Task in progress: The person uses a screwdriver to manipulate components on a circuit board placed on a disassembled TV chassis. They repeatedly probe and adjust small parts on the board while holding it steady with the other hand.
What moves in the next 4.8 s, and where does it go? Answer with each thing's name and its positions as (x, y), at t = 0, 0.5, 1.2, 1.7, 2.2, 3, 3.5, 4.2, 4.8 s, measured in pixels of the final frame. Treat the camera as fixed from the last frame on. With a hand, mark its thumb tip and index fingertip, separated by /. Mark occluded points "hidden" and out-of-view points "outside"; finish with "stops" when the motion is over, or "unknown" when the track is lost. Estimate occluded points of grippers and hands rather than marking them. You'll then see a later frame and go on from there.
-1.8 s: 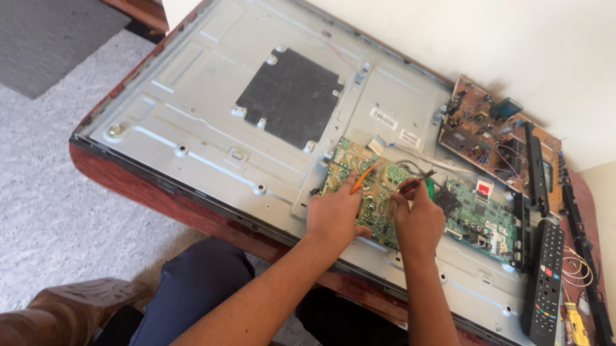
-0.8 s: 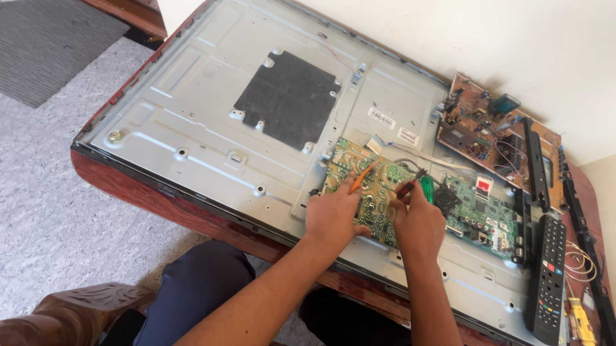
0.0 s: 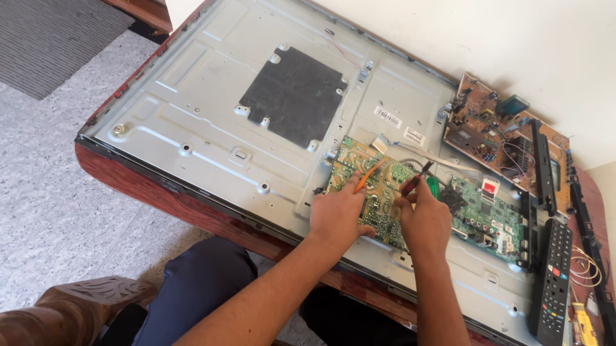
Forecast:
orange toothbrush: (365, 178) (366, 168) (380, 207) (372, 185) (358, 163) (339, 157) stops
red and black screwdriver: (414, 182) (473, 190) (476, 192) (472, 192) (437, 171) (451, 181) (450, 184) (397, 186) (396, 181)
left hand: (372, 237)/(360, 192) (341, 190)/(356, 169) (363, 211)/(377, 209) (355, 190)/(365, 186) (358, 187)/(347, 166) (348, 219)/(328, 151) (339, 221)/(330, 163) (342, 224)/(325, 162) (341, 222)/(326, 159)
right hand: (399, 199)/(406, 189) (440, 198)/(455, 191) (446, 198)/(461, 192) (443, 199)/(457, 192) (411, 179)/(420, 173) (417, 180)/(433, 176) (420, 183)/(434, 178) (384, 193)/(386, 188) (382, 189)/(385, 185)

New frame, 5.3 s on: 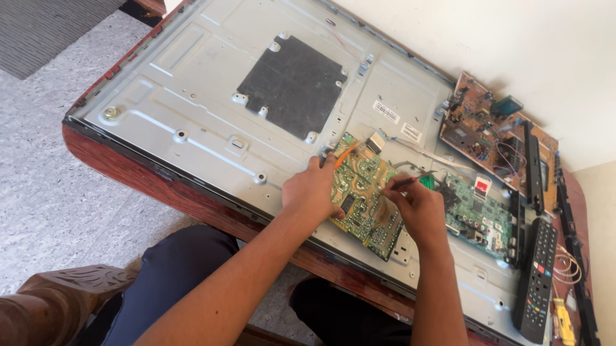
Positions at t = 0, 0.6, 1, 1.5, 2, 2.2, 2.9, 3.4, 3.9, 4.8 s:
red and black screwdriver: (404, 182) (390, 171) (385, 169) (393, 170) (388, 166) (385, 161) (383, 159) (382, 160) (386, 159) (389, 161)
right hand: (384, 192)/(385, 186) (379, 177)/(382, 175) (378, 177)/(380, 174) (376, 180)/(381, 174) (374, 179)/(377, 172) (379, 167)/(381, 163) (381, 168)/(384, 164) (371, 174)/(375, 168) (377, 170)/(381, 164) (379, 172)/(382, 166)

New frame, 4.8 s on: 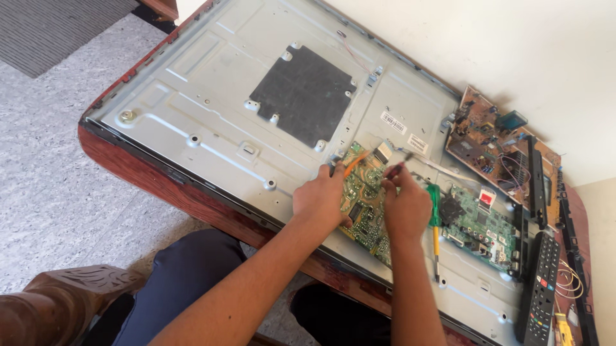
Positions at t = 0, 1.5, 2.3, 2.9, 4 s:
orange toothbrush: (352, 164) (353, 174) (370, 198) (372, 199) (358, 161)
red and black screwdriver: (397, 169) (467, 187) (456, 184) (436, 180) (410, 167)
left hand: (349, 226)/(337, 163) (334, 179)/(355, 169) (354, 201)/(361, 195) (348, 199)/(356, 195) (355, 228)/(341, 159)
right hand: (387, 180)/(390, 173) (437, 188)/(448, 183) (433, 190)/(441, 185) (415, 187)/(421, 181) (398, 178)/(403, 172)

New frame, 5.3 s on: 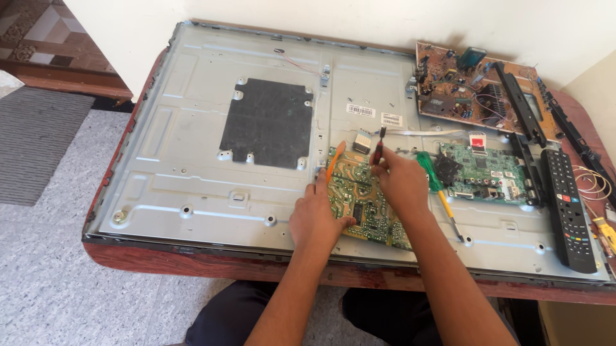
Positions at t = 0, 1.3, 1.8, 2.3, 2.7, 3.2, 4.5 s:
orange toothbrush: (333, 164) (347, 168) (361, 191) (352, 171) (316, 156) (317, 170) (317, 170)
red and black screwdriver: (379, 150) (405, 146) (439, 145) (430, 147) (397, 151) (383, 147) (379, 151)
left hand: (356, 226)/(319, 170) (339, 192)/(338, 173) (342, 203)/(350, 192) (337, 190)/(341, 177) (340, 198)/(311, 156) (349, 227)/(325, 175) (346, 229)/(323, 175)
right hand: (372, 168)/(373, 162) (389, 164)/(394, 154) (413, 163)/(420, 155) (409, 165)/(413, 158) (383, 166)/(387, 159) (376, 159)/(379, 154) (373, 168)/(374, 162)

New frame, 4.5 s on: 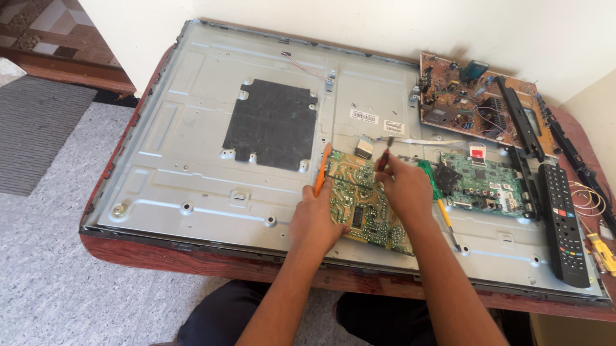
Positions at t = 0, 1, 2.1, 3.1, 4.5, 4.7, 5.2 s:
orange toothbrush: (321, 173) (322, 172) (379, 209) (322, 171) stops
red and black screwdriver: (384, 158) (386, 154) (433, 151) (367, 159) (366, 162) (358, 163) (357, 163)
left hand: (348, 233)/(327, 178) (349, 232)/(327, 178) (358, 217)/(369, 207) (350, 226)/(324, 182) stops
right hand: (377, 174)/(378, 168) (377, 165)/(378, 161) (405, 164)/(411, 158) (359, 171)/(360, 165) (358, 175)/(358, 170) (356, 174)/(357, 168) (353, 172)/(354, 167)

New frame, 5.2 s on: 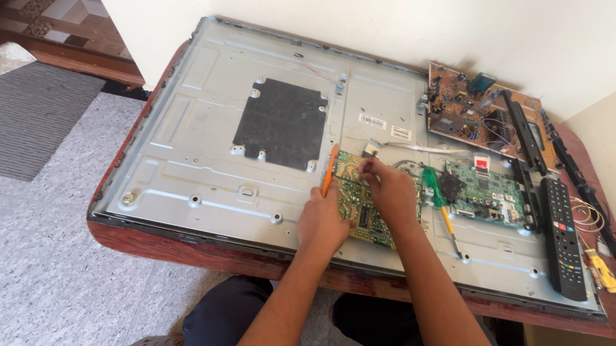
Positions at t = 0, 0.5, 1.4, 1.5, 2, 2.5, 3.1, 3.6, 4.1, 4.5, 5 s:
orange toothbrush: (329, 173) (330, 173) (369, 203) (367, 192) (365, 191) (367, 189) (332, 156) (317, 165) (314, 168) stops
red and black screwdriver: (368, 164) (372, 158) (471, 160) (471, 160) (464, 163) (469, 173) (419, 173) (396, 166) (380, 165) (375, 167) (369, 164)
left hand: (353, 225)/(333, 179) (353, 227)/(332, 179) (347, 215)/(364, 202) (344, 206)/(367, 189) (342, 206)/(362, 185) (350, 203)/(360, 186) (322, 192)/(333, 172) (354, 222)/(319, 175) (356, 229)/(320, 176) stops
right hand: (363, 172)/(364, 168) (367, 172)/(367, 166) (437, 170)/(443, 164) (438, 169)/(444, 164) (436, 174)/(440, 169) (439, 176)/(444, 168) (402, 185)/(396, 179) (379, 181)/(385, 173) (370, 182)/(373, 173) stops

